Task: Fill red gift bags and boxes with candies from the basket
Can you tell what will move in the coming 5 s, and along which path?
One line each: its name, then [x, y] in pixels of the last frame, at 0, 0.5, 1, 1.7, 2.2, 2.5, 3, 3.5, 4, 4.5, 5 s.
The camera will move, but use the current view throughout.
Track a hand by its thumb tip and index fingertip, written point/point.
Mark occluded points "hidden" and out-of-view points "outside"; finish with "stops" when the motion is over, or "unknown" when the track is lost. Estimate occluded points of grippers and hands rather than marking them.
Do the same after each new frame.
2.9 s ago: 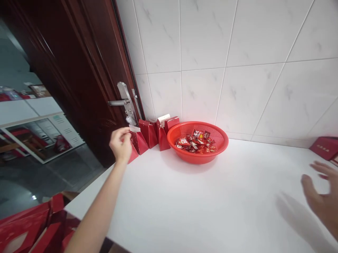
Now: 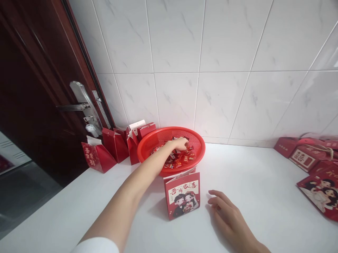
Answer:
left hand: [185, 152]/[186, 150] [183, 152]/[179, 156] [185, 165]/[185, 164] [186, 138]/[181, 147] [173, 152]/[180, 148] [179, 154]/[181, 151] [175, 135]/[173, 137] [172, 127]/[174, 133] [174, 155]/[178, 148] [178, 161]/[171, 159] [178, 161]/[172, 158]

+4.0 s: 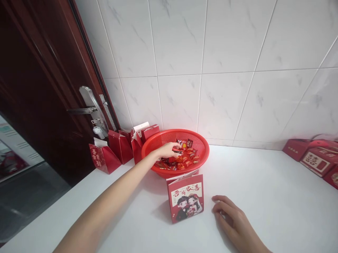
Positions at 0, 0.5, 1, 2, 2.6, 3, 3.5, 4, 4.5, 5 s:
handful of red wrapped candies: hidden hidden hidden hidden hidden [187, 154] [189, 149] [197, 144] [190, 147] [193, 148]
left hand: [177, 157]/[182, 150] [181, 163]/[175, 161] [182, 163]/[176, 160] [186, 163]/[177, 160] [185, 162]/[177, 158] [193, 165]/[185, 161] [196, 152]/[186, 151] [202, 147]/[200, 147] [198, 152]/[195, 144] [173, 143]/[184, 132]
right hand: [218, 211]/[215, 218] [218, 211]/[215, 218] [218, 210]/[215, 219] [219, 211]/[215, 218] [218, 210]/[215, 217] [219, 210]/[215, 217] [217, 209]/[215, 215] [203, 149]/[198, 140] [191, 147]/[184, 140] [200, 141]/[191, 136]

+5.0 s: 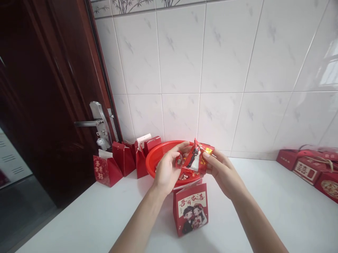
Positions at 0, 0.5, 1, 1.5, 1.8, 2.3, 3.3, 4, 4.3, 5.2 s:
handful of red wrapped candies: [198, 157] [197, 161] [198, 161] [200, 162] [205, 158] [203, 156] [203, 159] stops
left hand: [180, 153]/[189, 144] [190, 153]/[185, 144] [196, 158]/[196, 147] [195, 162]/[198, 148] [196, 158]/[193, 153] [195, 156]/[194, 156] [196, 159]/[193, 156] [197, 160]/[195, 152] stops
right hand: [204, 151]/[195, 147] [196, 155]/[193, 153] [198, 153]/[194, 152] [197, 156]/[195, 151] [201, 153]/[200, 149] [200, 155]/[199, 148] [198, 158]/[197, 149] [200, 155]/[196, 150] [202, 153]/[199, 151] [199, 158]/[198, 151]

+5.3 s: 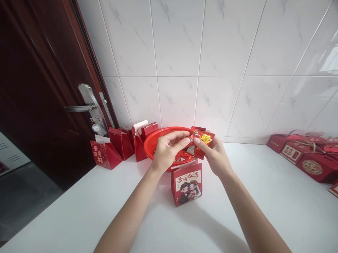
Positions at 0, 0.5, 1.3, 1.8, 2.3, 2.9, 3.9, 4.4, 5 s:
red gift box with cartoon wedding couple: [187, 183] [187, 183] [187, 183] [188, 183] [193, 183] [201, 194] [202, 196] stops
handful of red wrapped candies: [201, 141] [201, 140] [202, 139] [216, 133] [210, 142] [206, 161] [203, 173] [204, 175] [205, 176]
left hand: [191, 138]/[190, 135] [193, 142]/[190, 136] [191, 137]/[189, 133] [181, 173]/[183, 175] [187, 166]/[191, 170] [201, 193]/[202, 168] [198, 198]/[198, 160] [198, 196]/[199, 163] [198, 193]/[199, 168]
right hand: [196, 137]/[193, 134] [194, 139]/[190, 136] [198, 135]/[194, 133] [210, 130]/[213, 133] [206, 145]/[203, 140] [208, 162]/[201, 153] [202, 181]/[203, 178] [209, 182]/[213, 180] [205, 177]/[215, 181]

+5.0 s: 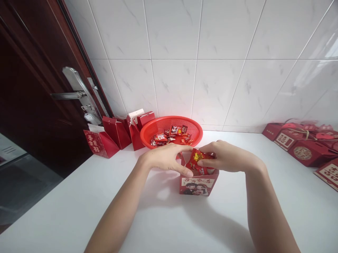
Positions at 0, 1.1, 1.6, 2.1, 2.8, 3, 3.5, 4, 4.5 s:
red gift box with cartoon wedding couple: [198, 181] [197, 181] [197, 181] [197, 180] [195, 172] [189, 164] [194, 157] [198, 152] [196, 154]
left hand: [194, 178]/[195, 155] [194, 176]/[196, 151] [192, 175]/[199, 152] [192, 173]/[199, 152] [189, 158]/[199, 144] [187, 145]/[194, 140] [185, 132]/[188, 123] [191, 139]/[192, 122] [190, 138]/[190, 120]
right hand: [201, 163]/[211, 166] [202, 161]/[206, 170] [197, 168]/[197, 173] [197, 164]/[195, 172] [209, 157]/[205, 154] [207, 153]/[203, 151] [209, 138]/[208, 138] [208, 131]/[209, 134] [206, 135]/[209, 135]

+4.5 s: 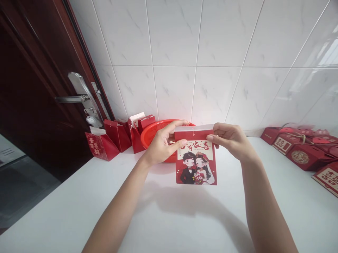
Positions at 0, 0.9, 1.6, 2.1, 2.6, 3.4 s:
left hand: [190, 141]/[190, 124] [192, 133]/[188, 137] [197, 137]/[190, 131] [195, 136]/[189, 131] [190, 137]/[188, 123] [190, 136]/[193, 129]
right hand: [206, 138]/[208, 139] [214, 135]/[214, 135] [209, 133]/[214, 135] [207, 133]/[213, 136] [209, 136]/[212, 135] [206, 136]/[205, 138]

